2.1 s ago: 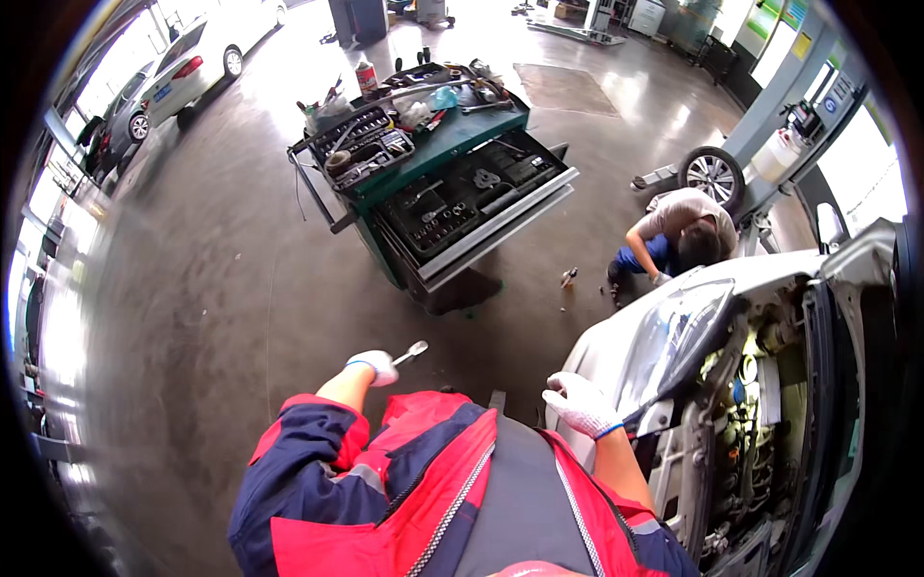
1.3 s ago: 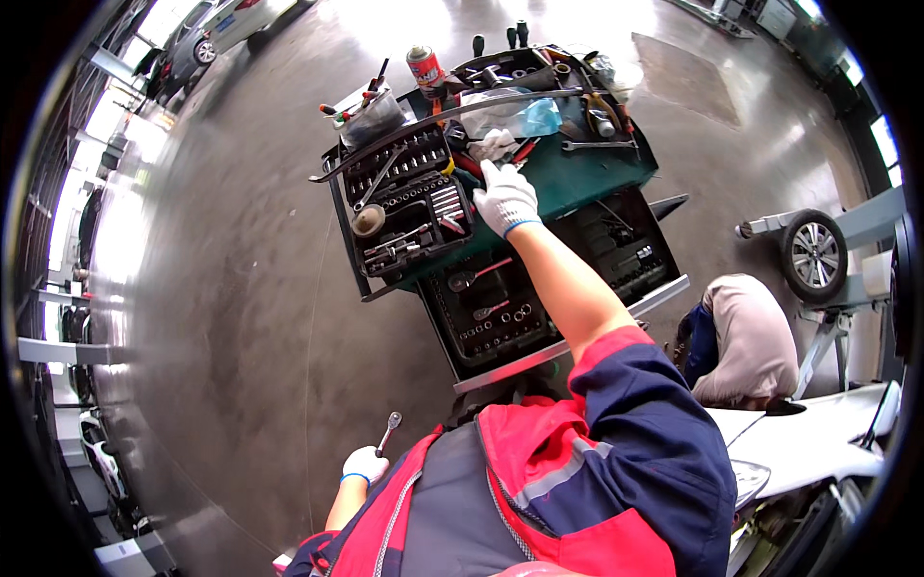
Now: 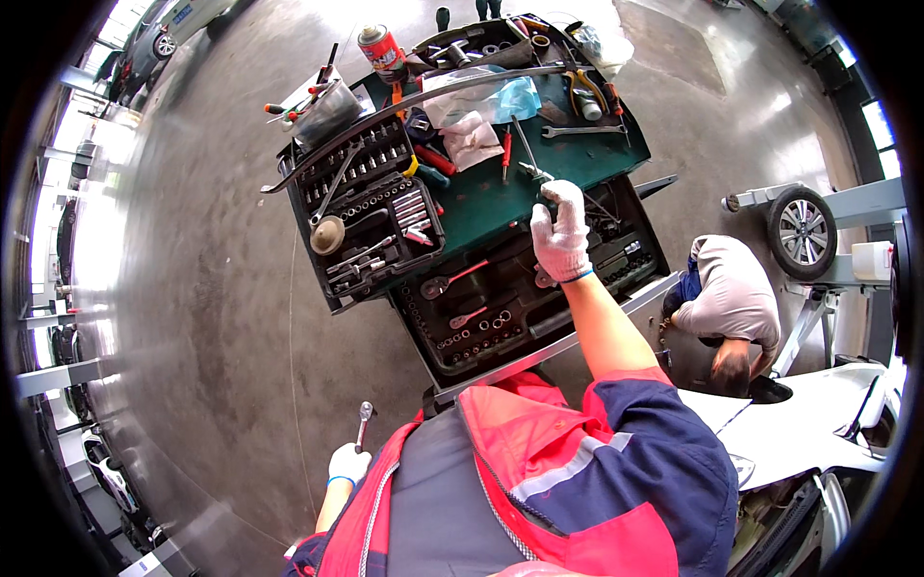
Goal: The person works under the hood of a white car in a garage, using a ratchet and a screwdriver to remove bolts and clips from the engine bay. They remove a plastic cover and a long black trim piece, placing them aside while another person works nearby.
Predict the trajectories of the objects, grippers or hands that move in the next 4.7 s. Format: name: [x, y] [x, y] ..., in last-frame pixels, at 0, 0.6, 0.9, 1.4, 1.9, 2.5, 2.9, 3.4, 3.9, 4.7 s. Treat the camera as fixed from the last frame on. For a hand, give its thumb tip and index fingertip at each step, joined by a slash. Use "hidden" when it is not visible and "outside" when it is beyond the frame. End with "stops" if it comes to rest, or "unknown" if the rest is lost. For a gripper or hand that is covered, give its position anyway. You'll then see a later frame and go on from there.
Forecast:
chrome ratchet wrench with socket: [362, 427] [366, 297] [333, 340] [308, 423] [327, 402] [332, 400] [342, 345] [510, 459] outside outside
green-handled screwdriver: [536, 167] [380, 367] [357, 397] [296, 439] [314, 434] [336, 428] [349, 393] [458, 476] outside outside
tool drawer with ratchets and sockets: [523, 288] [523, 288] [523, 288] [510, 261] [504, 251] [504, 251] [504, 251] [504, 251] [504, 251] hidden
tool drawer with wrenches and deep sockets: hidden hidden hidden [546, 301] [534, 308] [537, 300] [538, 298] [523, 296] [523, 296] hidden
left hand: [366, 455]/[360, 459] [382, 339]/[381, 339] [353, 372]/[349, 370] [323, 441]/[318, 441] [336, 428]/[331, 428] [339, 426]/[334, 424] [351, 377]/[345, 376] [479, 475]/[477, 471] outside outside
right hand: [542, 208]/[545, 190] [414, 399]/[405, 384] [518, 363]/[518, 362] [476, 338]/[487, 313] [497, 375]/[510, 351] [501, 379]/[514, 368] [513, 382]/[514, 381] [462, 495]/[470, 476] outside outside

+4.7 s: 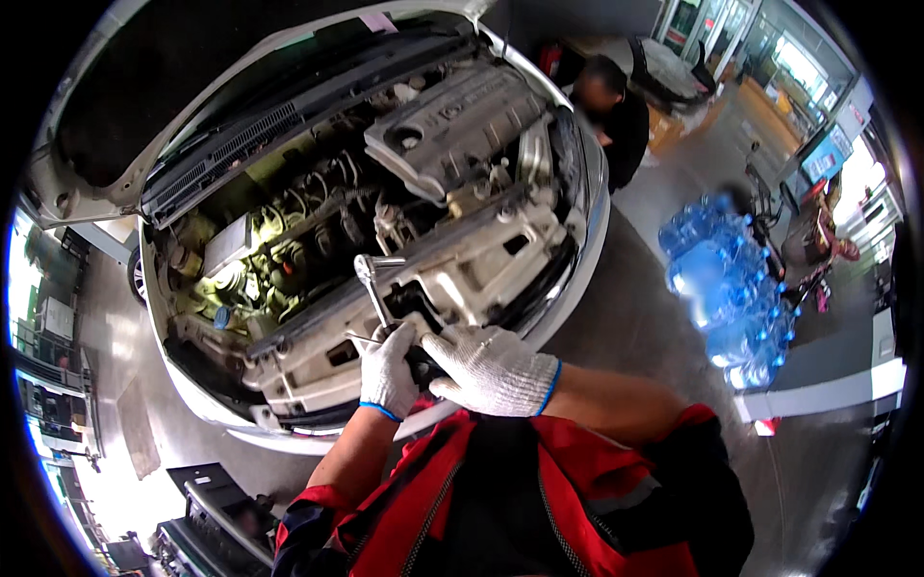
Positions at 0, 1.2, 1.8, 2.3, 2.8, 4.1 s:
chrome ratchet wrench with socket: [375, 296] [348, 250] [347, 255] [348, 255] [343, 242] [447, 165]
green-handled screwdriver: [416, 356] [458, 33] [466, 38] [448, 31] [443, 58] [488, 140]
left hand: [406, 325]/[406, 326] [370, 262]/[370, 271] [370, 269]/[369, 277] [370, 267]/[371, 276] [378, 254]/[377, 259] [465, 166]/[462, 147]
right hand: [437, 379]/[432, 337] [468, 39]/[469, 40] [471, 45]/[470, 42] [460, 40]/[458, 36] [459, 72]/[458, 69] [497, 154]/[481, 140]

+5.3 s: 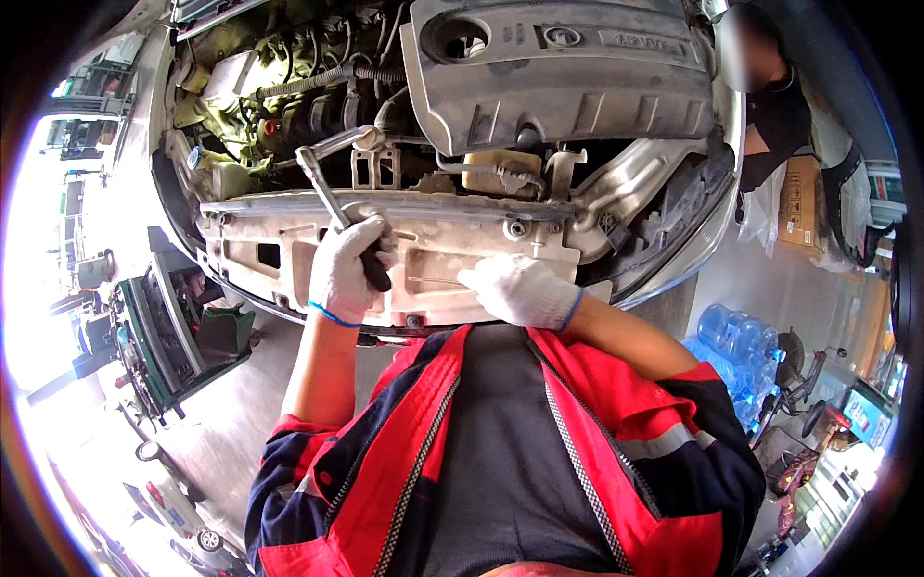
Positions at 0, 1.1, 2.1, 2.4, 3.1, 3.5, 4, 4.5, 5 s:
chrome ratchet wrench with socket: [333, 206] outside outside outside outside outside outside [288, 150] [305, 137]
left hand: [373, 220]/[370, 217] [412, 180]/[396, 203] [449, 6]/[433, 13] outside outside outside outside [332, 174]/[320, 189] [338, 159]/[331, 171]
right hand: [484, 291]/[477, 281] outside outside outside outside outside outside outside outside

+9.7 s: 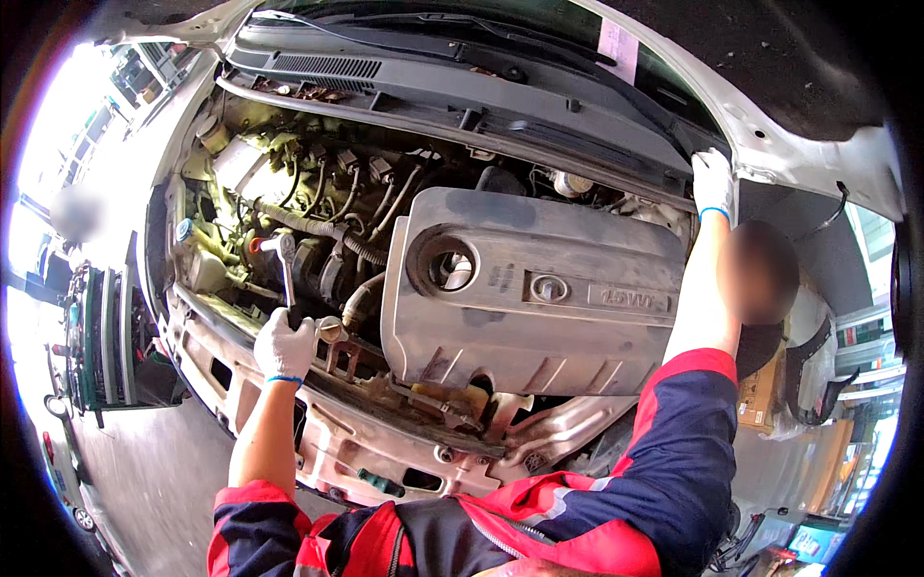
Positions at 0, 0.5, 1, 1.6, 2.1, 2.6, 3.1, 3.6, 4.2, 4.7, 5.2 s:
chrome ratchet wrench with socket: [287, 277] [290, 279] [285, 280] [288, 278] [284, 295] [320, 342] [277, 299] [273, 309] [281, 309] [271, 314] [282, 312]
long black wiper arm with blade: [572, 62] [572, 62] [572, 62] [572, 62] [572, 62] [572, 62] [572, 62] [571, 69] [576, 66] [587, 70] [587, 73]
left hand: [308, 317]/[297, 322] [307, 319]/[295, 324] [302, 321]/[292, 322] [302, 321]/[293, 321] [302, 317]/[313, 329] [337, 349]/[350, 356] [314, 331]/[309, 339] [312, 341]/[304, 350] stops
right hand: [695, 157]/[699, 153] [704, 156]/[703, 154] [711, 152]/[702, 148] [690, 156]/[691, 153] [499, 304]/[503, 287] [393, 404]/[382, 383] [635, 127]/[649, 129] [630, 83]/[642, 76] [643, 84]/[648, 93] [637, 80]/[641, 79] [651, 80]/[651, 72]

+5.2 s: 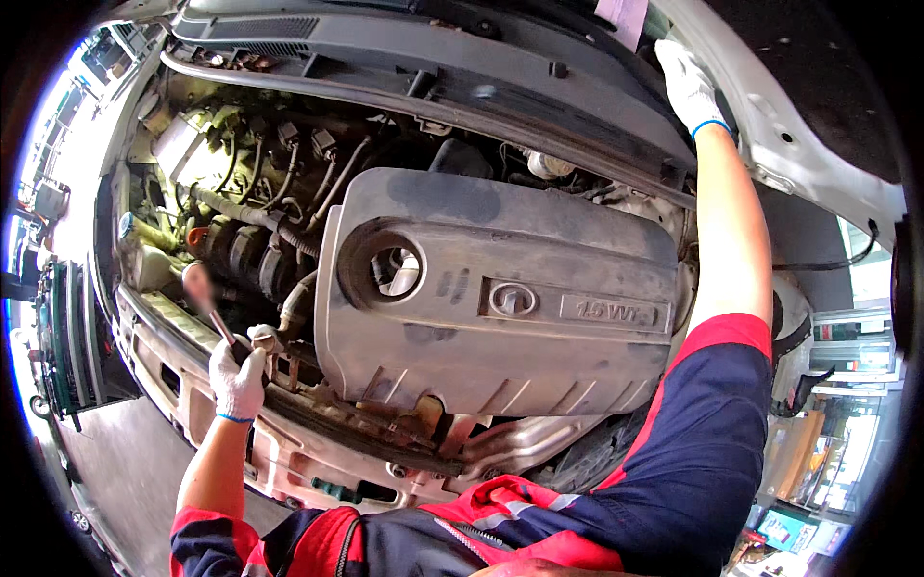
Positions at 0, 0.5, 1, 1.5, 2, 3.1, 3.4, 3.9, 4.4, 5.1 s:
chrome ratchet wrench with socket: [215, 314] [212, 305] [219, 304] [216, 303] [217, 305] [219, 306] [190, 324] [110, 366] [122, 329] [147, 328]
long black wiper arm with blade: [585, 27] [604, 29] [577, 20] [577, 18] [576, 22] outside [193, 294] [103, 377] [124, 336] [131, 309]
left hand: [255, 350]/[250, 355] [257, 343]/[258, 346] [258, 344]/[265, 330] [258, 340]/[262, 334] [257, 344]/[262, 335] [255, 332]/[251, 337] [229, 339]/[229, 347] [130, 398]/[144, 373] [127, 340]/[125, 320] [144, 333]/[146, 314]
right hand: [662, 46]/[661, 38] [676, 51]/[687, 52] [683, 97]/[689, 107] [675, 94]/[679, 103] [668, 93]/[672, 99] [705, 238]/[732, 220] [538, 492]/[574, 479] [222, 476]/[237, 469] [181, 395]/[194, 354] outside

